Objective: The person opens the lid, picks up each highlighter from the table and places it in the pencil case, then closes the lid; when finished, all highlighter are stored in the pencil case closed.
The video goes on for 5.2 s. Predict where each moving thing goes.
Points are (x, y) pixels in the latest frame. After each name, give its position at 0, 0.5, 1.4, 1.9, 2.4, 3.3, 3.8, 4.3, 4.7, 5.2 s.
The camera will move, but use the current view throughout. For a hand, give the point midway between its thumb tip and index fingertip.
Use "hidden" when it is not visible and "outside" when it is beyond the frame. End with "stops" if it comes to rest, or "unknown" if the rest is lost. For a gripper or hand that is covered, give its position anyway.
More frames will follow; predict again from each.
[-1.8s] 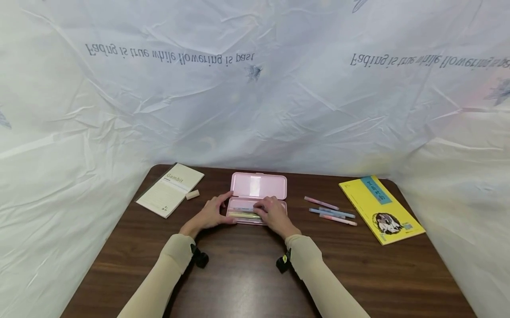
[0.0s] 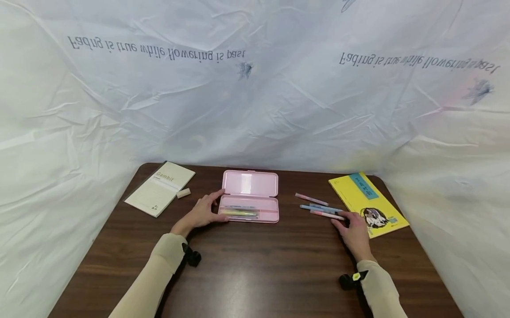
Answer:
peach pink highlighter: (328, 216) (327, 217) (312, 213) (274, 204) (248, 200) (240, 202) stops
right hand: (340, 220) (338, 222) (322, 222) (283, 209) (258, 204) (247, 204) (273, 198) (319, 205) (333, 209) (334, 216)

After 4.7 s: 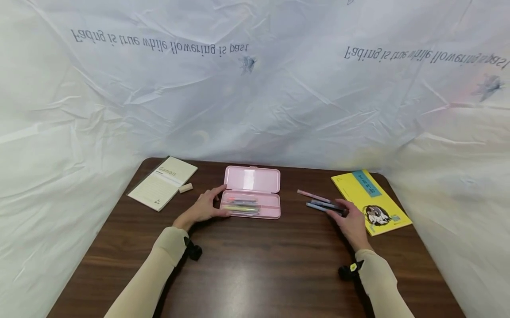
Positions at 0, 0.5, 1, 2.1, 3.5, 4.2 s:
sky blue highlighter: (323, 208) (322, 212) (323, 212) (270, 191) (242, 194) (241, 193)
right hand: (335, 207) (335, 213) (333, 217) (278, 195) (248, 197) (263, 192)

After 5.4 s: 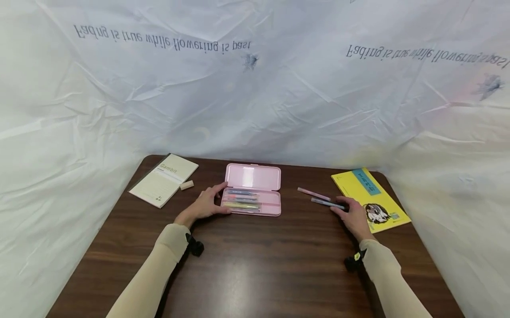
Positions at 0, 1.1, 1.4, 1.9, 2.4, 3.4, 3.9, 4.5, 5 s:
lavender blue highlighter: (328, 204) (321, 201) (296, 194) (249, 194) (243, 196) stops
right hand: (337, 204) (329, 204) (303, 197) (258, 197) (249, 199) (270, 192) (308, 190) (324, 196) (325, 196)

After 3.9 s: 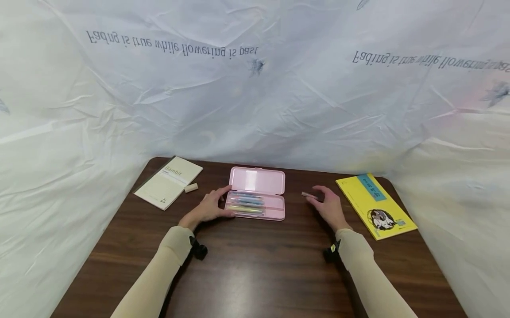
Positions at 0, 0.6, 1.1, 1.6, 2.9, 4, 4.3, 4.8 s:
pink highlighter: (315, 198) (315, 198) (319, 198) (318, 199) (259, 194) (248, 196) stops
right hand: (312, 194) (328, 200) (330, 201) (330, 203) (272, 195) (268, 179) (283, 167) (286, 176)

